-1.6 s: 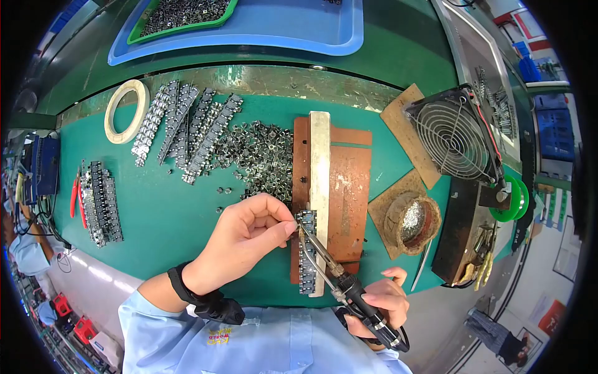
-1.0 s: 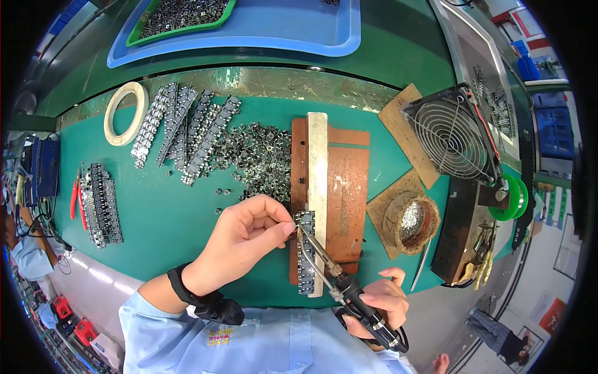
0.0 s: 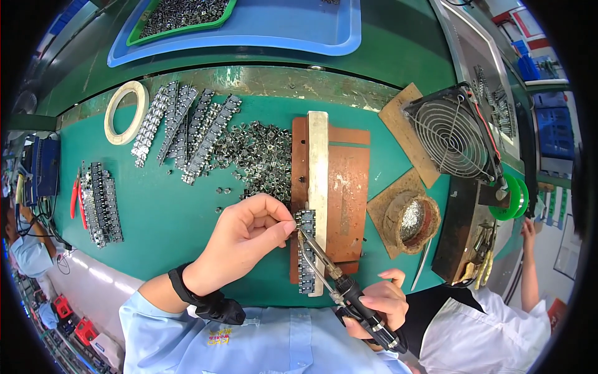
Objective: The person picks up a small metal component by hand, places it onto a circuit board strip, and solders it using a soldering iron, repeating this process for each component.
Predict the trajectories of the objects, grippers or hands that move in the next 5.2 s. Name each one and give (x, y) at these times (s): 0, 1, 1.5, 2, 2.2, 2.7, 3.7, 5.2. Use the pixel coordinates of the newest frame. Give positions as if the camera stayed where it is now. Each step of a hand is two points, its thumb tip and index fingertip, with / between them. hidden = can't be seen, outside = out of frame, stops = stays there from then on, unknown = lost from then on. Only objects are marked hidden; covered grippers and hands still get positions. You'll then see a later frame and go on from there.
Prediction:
black soldering iron: (349, 289) (367, 275) (369, 274) (370, 273) (369, 272) (369, 272) (354, 294) (350, 292)
small metal component: hidden hidden (285, 223) (286, 222) (290, 234) (296, 233) (297, 233) hidden
right hand: (339, 318)/(367, 298) (351, 307)/(381, 285) unknown

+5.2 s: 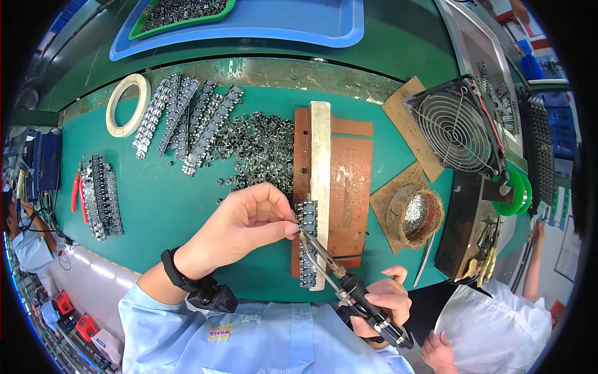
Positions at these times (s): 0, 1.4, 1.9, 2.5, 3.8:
black soldering iron: (352, 287) (354, 282) (360, 280) (369, 279) (371, 287)

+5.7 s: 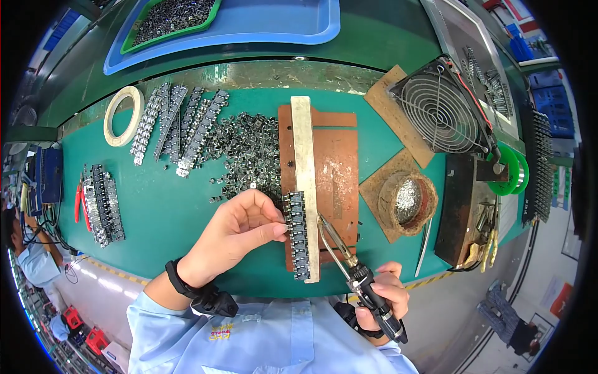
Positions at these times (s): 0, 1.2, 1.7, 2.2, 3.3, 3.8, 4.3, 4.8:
black soldering iron: (361, 277) (344, 283) (348, 284) (347, 283) (348, 284) (349, 285) (348, 286) (344, 283)
right hand: (349, 312)/(374, 287) (339, 308)/(356, 288) (345, 308)/(362, 291) (343, 309)/(360, 291) (344, 308)/(362, 289) (345, 310)/(364, 291) (345, 315)/(364, 293) (340, 309)/(358, 289)

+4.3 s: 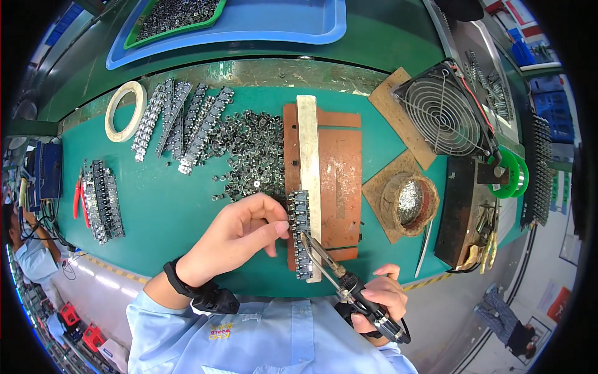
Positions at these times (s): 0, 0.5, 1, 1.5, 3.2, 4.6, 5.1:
black soldering iron: (350, 286) (346, 283) (345, 282) (409, 281) (343, 286) (367, 263) (366, 265)
small metal component: hidden hidden hidden hidden hidden (250, 227) (276, 230)
right hand: (347, 315)/(366, 293) (342, 308)/(361, 289) (341, 309)/(359, 288) (387, 299)/(410, 284) (335, 310)/(355, 291) (352, 289)/(376, 270) (352, 289)/(375, 270)

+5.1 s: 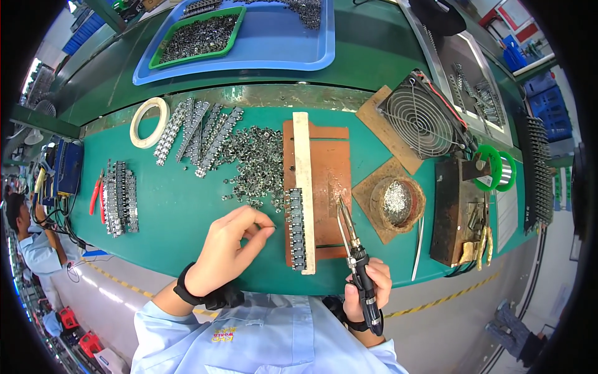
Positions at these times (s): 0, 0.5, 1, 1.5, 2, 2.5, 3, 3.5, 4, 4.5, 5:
black soldering iron: (358, 262) (357, 261) (359, 261) (358, 261) (357, 260) (356, 261) (356, 261) (355, 280) (339, 285) stops
small metal component: (275, 227) (280, 230) (279, 240) (284, 236) (285, 227) (287, 229) stops
left hand: (267, 230)/(263, 225) (272, 234)/(274, 225) (274, 244)/(279, 235) (277, 240)/(279, 234) (282, 231)/(278, 223) (285, 231)/(276, 222) (286, 232)/(279, 229) stops
right hand: (346, 285)/(367, 267) (344, 286)/(366, 268) (345, 285)/(367, 267) (344, 287)/(367, 267) (343, 287)/(367, 268) (343, 287)/(366, 268) (343, 287)/(366, 268) (345, 307)/(370, 286) (333, 311)/(355, 289) stops

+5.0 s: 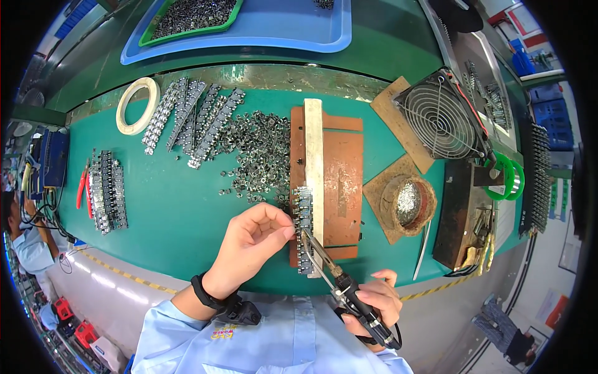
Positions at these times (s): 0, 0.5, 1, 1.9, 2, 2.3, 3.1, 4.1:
black soldering iron: (346, 287) (343, 287) (353, 290) (368, 261) (369, 261) (367, 262) (367, 262) (361, 292)
small metal component: hidden hidden hidden (223, 193) (224, 195) (282, 236) (294, 236) hidden
right hand: (337, 311)/(360, 292) (337, 311)/(356, 293) (340, 318)/(364, 294) (357, 290)/(377, 269) (357, 289)/(377, 269) (355, 289)/(376, 270) (357, 293)/(378, 270) (352, 318)/(374, 297)

